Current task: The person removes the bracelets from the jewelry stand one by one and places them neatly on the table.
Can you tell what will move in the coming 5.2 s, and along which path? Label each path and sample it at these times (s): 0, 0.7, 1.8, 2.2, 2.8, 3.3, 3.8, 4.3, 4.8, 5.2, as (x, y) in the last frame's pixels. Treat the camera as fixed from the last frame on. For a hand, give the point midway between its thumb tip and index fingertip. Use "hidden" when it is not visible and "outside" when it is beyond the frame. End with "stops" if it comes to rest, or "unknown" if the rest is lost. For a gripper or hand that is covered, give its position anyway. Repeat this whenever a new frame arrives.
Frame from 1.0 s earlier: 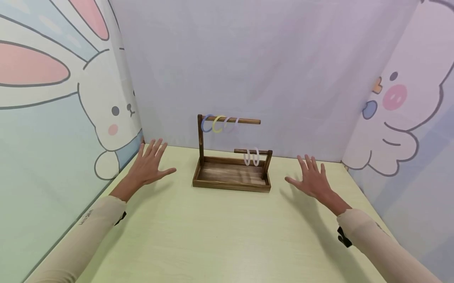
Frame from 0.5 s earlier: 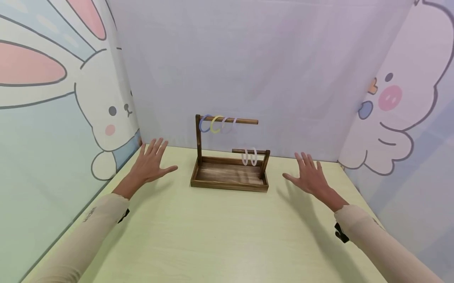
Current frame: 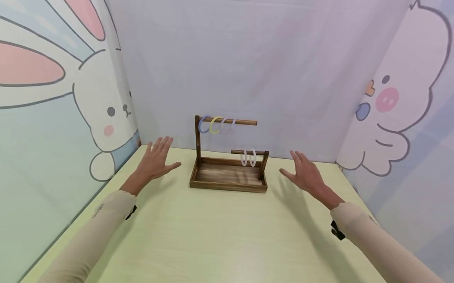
left hand: (173, 152) (184, 146) (191, 131) (192, 128) (196, 125) stops
right hand: (289, 161) (280, 155) (253, 144) (245, 139) (236, 132) (232, 130) (228, 129) (226, 130) (229, 130) (232, 130)

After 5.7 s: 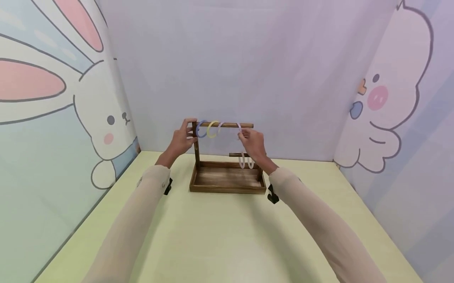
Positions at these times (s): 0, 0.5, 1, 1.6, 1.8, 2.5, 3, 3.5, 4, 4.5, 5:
pale lavender bangle: (239, 130) (246, 131) (250, 132) (258, 133) (259, 134) (253, 139) (243, 144) (231, 151) (219, 160) (210, 174) (205, 185)
right hand: (238, 131) (247, 130) (252, 129) (264, 128) (266, 130) (261, 136) (250, 140) (238, 147) (226, 155) (216, 169) (211, 180)

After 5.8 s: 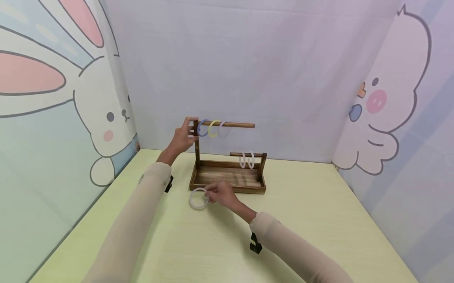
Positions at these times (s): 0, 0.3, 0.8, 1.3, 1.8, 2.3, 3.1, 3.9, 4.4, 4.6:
right hand: (204, 193) (204, 195) (203, 194) (204, 194) (204, 194) (204, 194) (205, 195) (205, 195) (207, 189) (209, 184)

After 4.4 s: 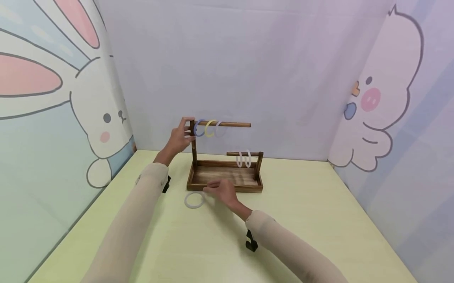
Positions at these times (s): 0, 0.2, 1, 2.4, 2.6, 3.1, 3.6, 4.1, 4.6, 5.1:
right hand: (204, 189) (206, 183) (212, 165) (216, 142) (216, 139) (215, 134) (211, 132) (212, 133) (215, 133) (219, 132)

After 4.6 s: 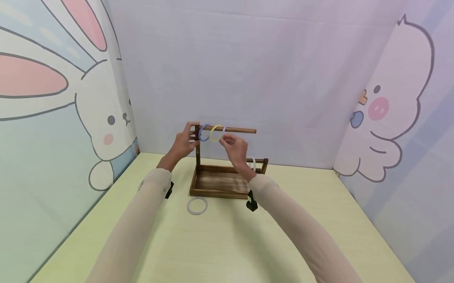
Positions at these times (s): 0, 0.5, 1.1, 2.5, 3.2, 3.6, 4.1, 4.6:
pale lavender bangle: (223, 134) (227, 135) (235, 135) (249, 138) (257, 139) (260, 139) (257, 147) (248, 149)
right hand: (219, 138) (224, 137) (235, 136) (254, 137) (265, 136) (268, 138) (264, 145) (255, 148)

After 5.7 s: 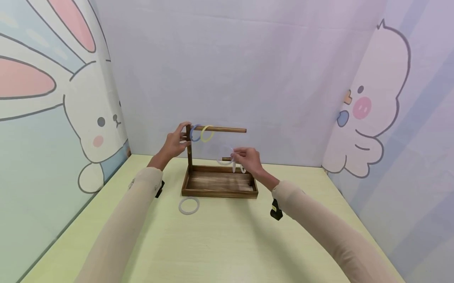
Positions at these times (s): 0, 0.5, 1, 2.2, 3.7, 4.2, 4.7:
pale lavender bangle: (225, 156) (220, 163) (217, 171) (211, 192) (210, 204) stops
right hand: (232, 154) (227, 160) (224, 169) (219, 191) (219, 200) stops

